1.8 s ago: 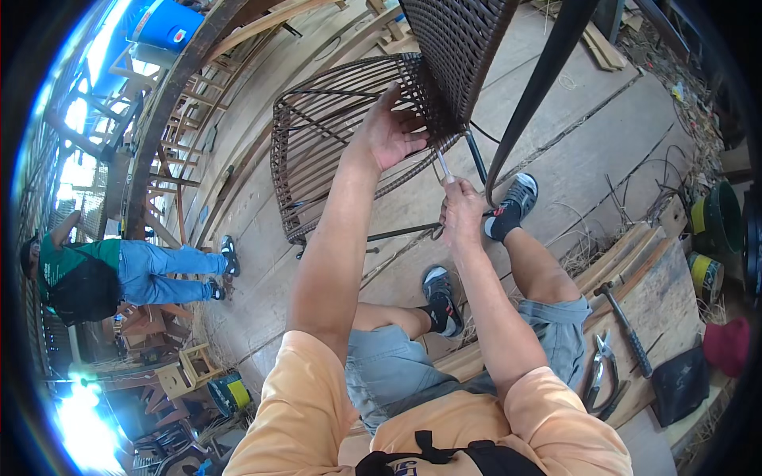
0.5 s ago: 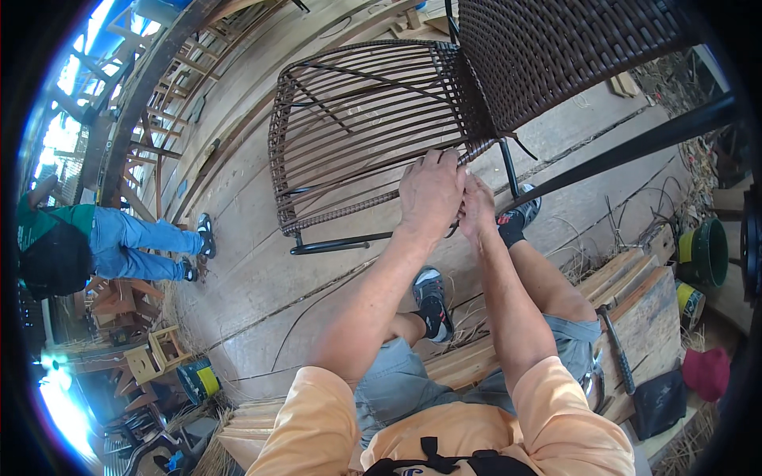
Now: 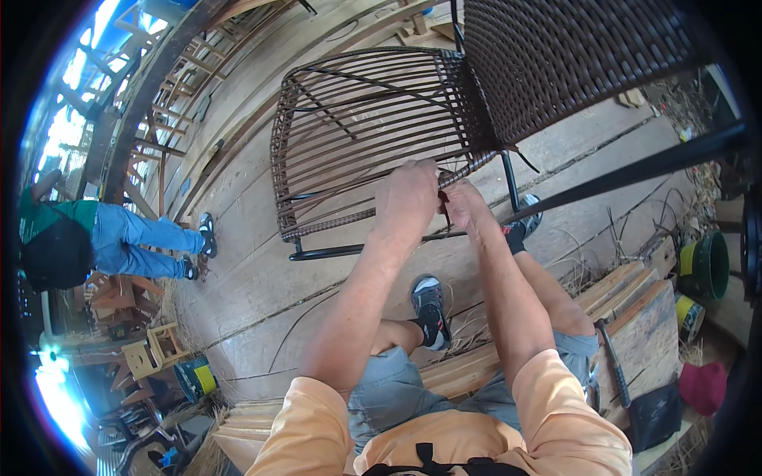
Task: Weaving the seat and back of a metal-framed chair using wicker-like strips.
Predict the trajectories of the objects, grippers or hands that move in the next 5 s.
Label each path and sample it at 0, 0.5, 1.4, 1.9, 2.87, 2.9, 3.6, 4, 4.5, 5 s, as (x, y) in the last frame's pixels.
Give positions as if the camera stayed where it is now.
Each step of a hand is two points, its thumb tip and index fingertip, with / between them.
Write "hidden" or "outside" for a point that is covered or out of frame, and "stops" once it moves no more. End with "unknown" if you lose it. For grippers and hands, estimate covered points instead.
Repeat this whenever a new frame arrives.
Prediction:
long brown wicker strip: (445, 212) (443, 186) (525, 316) (161, 260) (368, 211) (362, 203) (394, 195) (399, 190) (368, 210) (408, 269)
left hand: (429, 177)/(427, 177) (435, 176)/(432, 166) (559, 432)/(550, 413) (125, 273)/(129, 256) (316, 229)/(315, 228) (305, 220)/(305, 220) (315, 208)/(312, 213) (341, 191)/(336, 189) (465, 279)/(445, 278) (477, 252)/(456, 230)
right hand: (428, 177)/(431, 183) (431, 178)/(420, 170) (608, 415)/(603, 407) (607, 362)/(607, 361) (478, 212)/(471, 205) (477, 205)/(468, 200) (464, 190)/(470, 175) (475, 185)/(463, 176) (469, 323)/(473, 328) (479, 351)/(482, 349)

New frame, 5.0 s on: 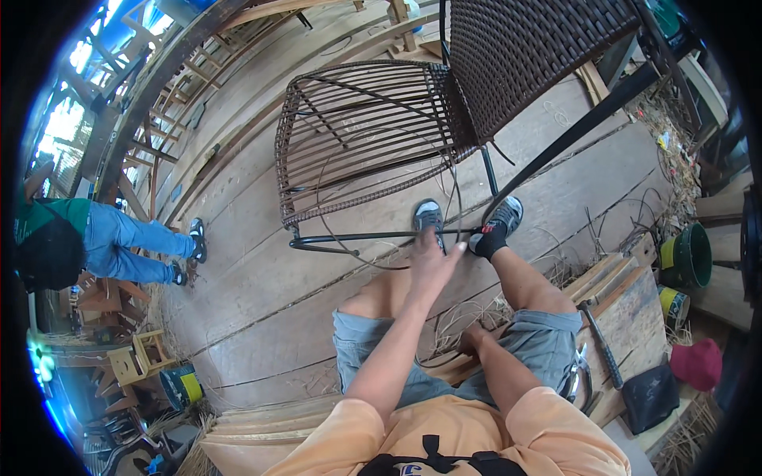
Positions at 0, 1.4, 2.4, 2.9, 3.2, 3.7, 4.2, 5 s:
long brown wicker strip: (387, 264) (433, 185) (433, 190) (432, 176) (436, 176) (431, 174) (451, 176) (450, 195)
left hand: (450, 244)/(429, 227) (419, 177)/(426, 163) (422, 175)/(426, 165) (425, 175)/(432, 164) (426, 174)/(430, 163) (426, 176)/(424, 163) (438, 179)/(435, 166) (391, 225)/(392, 208)
right hand: (460, 350)/(463, 348) (435, 206)/(445, 188) (428, 218)/(443, 210) (436, 182)/(440, 175) (442, 183)/(441, 185) (439, 177)/(434, 178) (452, 164)/(442, 168) (468, 155)/(461, 151)

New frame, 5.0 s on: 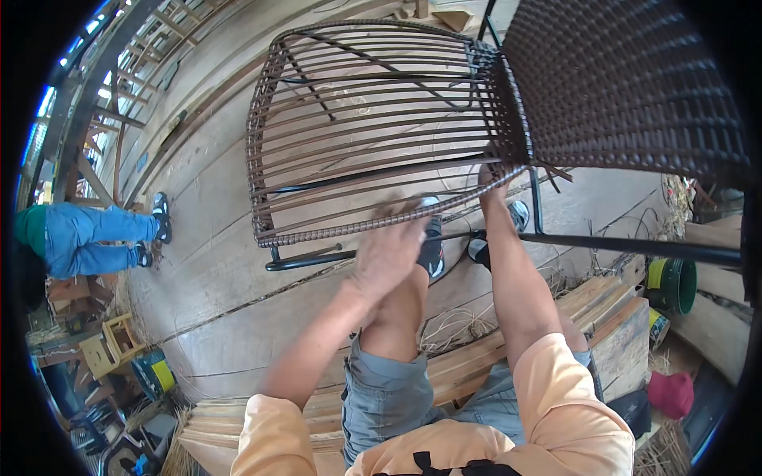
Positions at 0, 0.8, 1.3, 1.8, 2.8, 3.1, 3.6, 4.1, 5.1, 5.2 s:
long brown wicker strip: (458, 193) (470, 143) (466, 149) (388, 178) (422, 152) (401, 263) (379, 127) (469, 168) (407, 331) (416, 343)
left hand: (403, 240)/(408, 219) (424, 161)/(426, 150) (436, 160)/(438, 150) (456, 209)/(457, 201) (459, 170)/(457, 160) (461, 158)/(458, 150) (416, 177)/(418, 167) (449, 176)/(445, 166) (297, 436)/(289, 429) (322, 385)/(315, 373)
right hand: (486, 151)/(478, 145) (463, 153)/(462, 148) (459, 163)/(462, 162) (470, 171)/(458, 172) (475, 168)/(467, 172) (462, 160)/(450, 154) (459, 145)/(450, 145) (464, 196)/(457, 202) (456, 219)/(447, 216) (463, 221)/(452, 217)

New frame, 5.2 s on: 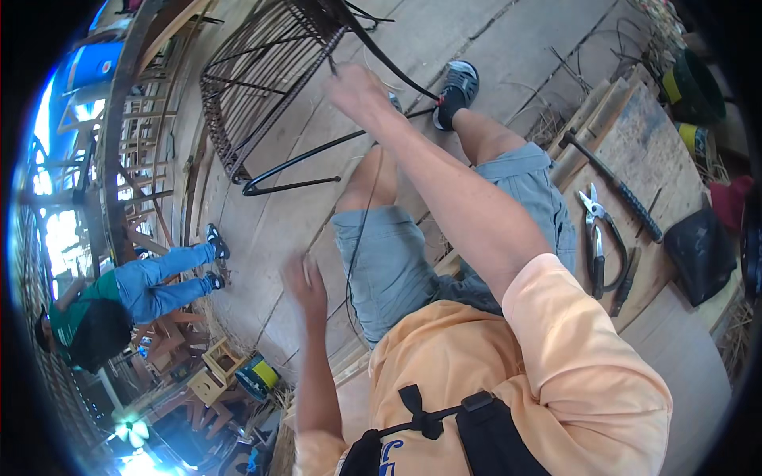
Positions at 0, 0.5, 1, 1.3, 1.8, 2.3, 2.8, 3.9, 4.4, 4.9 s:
long brown wicker strip: (371, 196) (369, 199) (352, 210) (307, 104) (309, 107) (334, 127) (317, 95) (342, 69) (336, 73) (331, 74)
left hand: (313, 266)/(306, 256) (324, 72)/(315, 55) (324, 65)/(317, 57) (299, 49)/(296, 49) (292, 44)/(289, 48) (283, 83)/(281, 84) (276, 76)/(275, 72) (324, 68)/(317, 64) stops
right hand: (332, 80)/(338, 85) (336, 86)/(341, 93) (317, 80)/(320, 81) (337, 78)/(320, 91) (326, 54)/(326, 64) (330, 53)/(325, 58) (341, 60)/(344, 72) (355, 70)/(357, 78) (338, 79)/(345, 84) (340, 72)/(345, 84)

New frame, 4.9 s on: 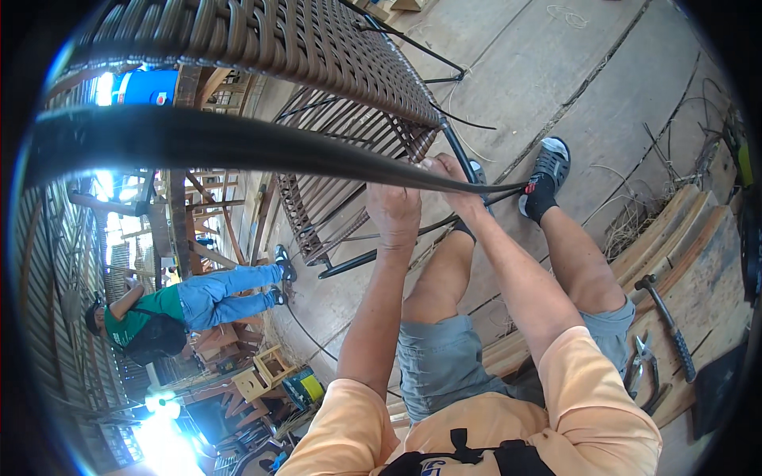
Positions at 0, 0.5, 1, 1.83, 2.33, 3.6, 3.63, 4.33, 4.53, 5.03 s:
long brown wicker strip: (419, 167) (435, 187) (371, 257) (415, 155) (402, 205) (393, 173) (393, 172) (376, 211) (381, 227) (366, 168)
left hand: (412, 171)/(405, 165) (404, 166)/(399, 161) (391, 168)/(399, 147) (376, 131)/(388, 138) (377, 185)/(370, 196) (373, 174)/(378, 171) (373, 175)/(377, 173) (391, 151)/(385, 145) (397, 148)/(394, 144) (402, 94)/(401, 91)
right hand: (428, 160)/(433, 172) (463, 205)/(462, 222) (380, 176)/(376, 172) (421, 156)/(414, 166) (419, 153)/(415, 157) (409, 161)/(407, 152) (409, 162)/(407, 152) (415, 162)/(407, 165) (423, 154)/(411, 165) (437, 152)/(427, 166)

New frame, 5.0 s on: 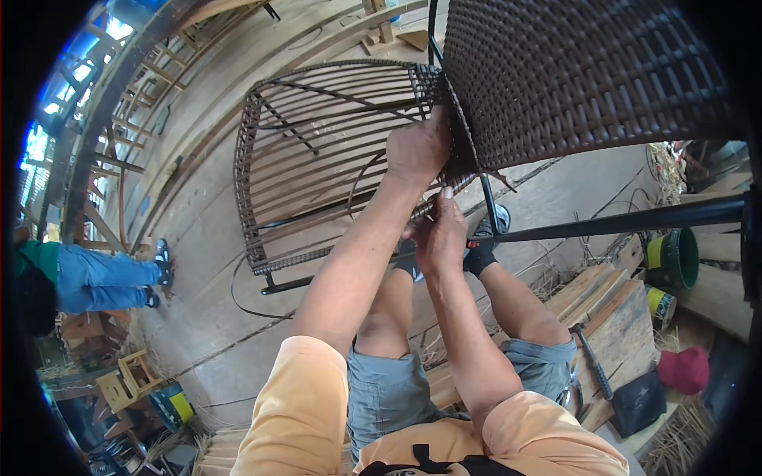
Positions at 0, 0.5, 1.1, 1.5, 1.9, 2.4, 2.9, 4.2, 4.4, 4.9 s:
metal-framed wicker chair: (450, 125) (450, 125) (450, 125) (450, 125) (450, 125) (448, 114) (302, 139) (503, 78) (487, 103) (429, 176)
long brown wicker strip: (361, 178) (363, 177) (369, 173) (390, 147) hidden hidden hidden hidden hidden (441, 202)
left hand: (439, 124)/(437, 122) (446, 118)/(440, 116) (449, 120)/(443, 119) (451, 61)/(436, 63) unknown
right hand: (449, 190)/(431, 200) (454, 200)/(456, 189) (453, 225)/(455, 215) (644, 241)/(630, 233) unknown

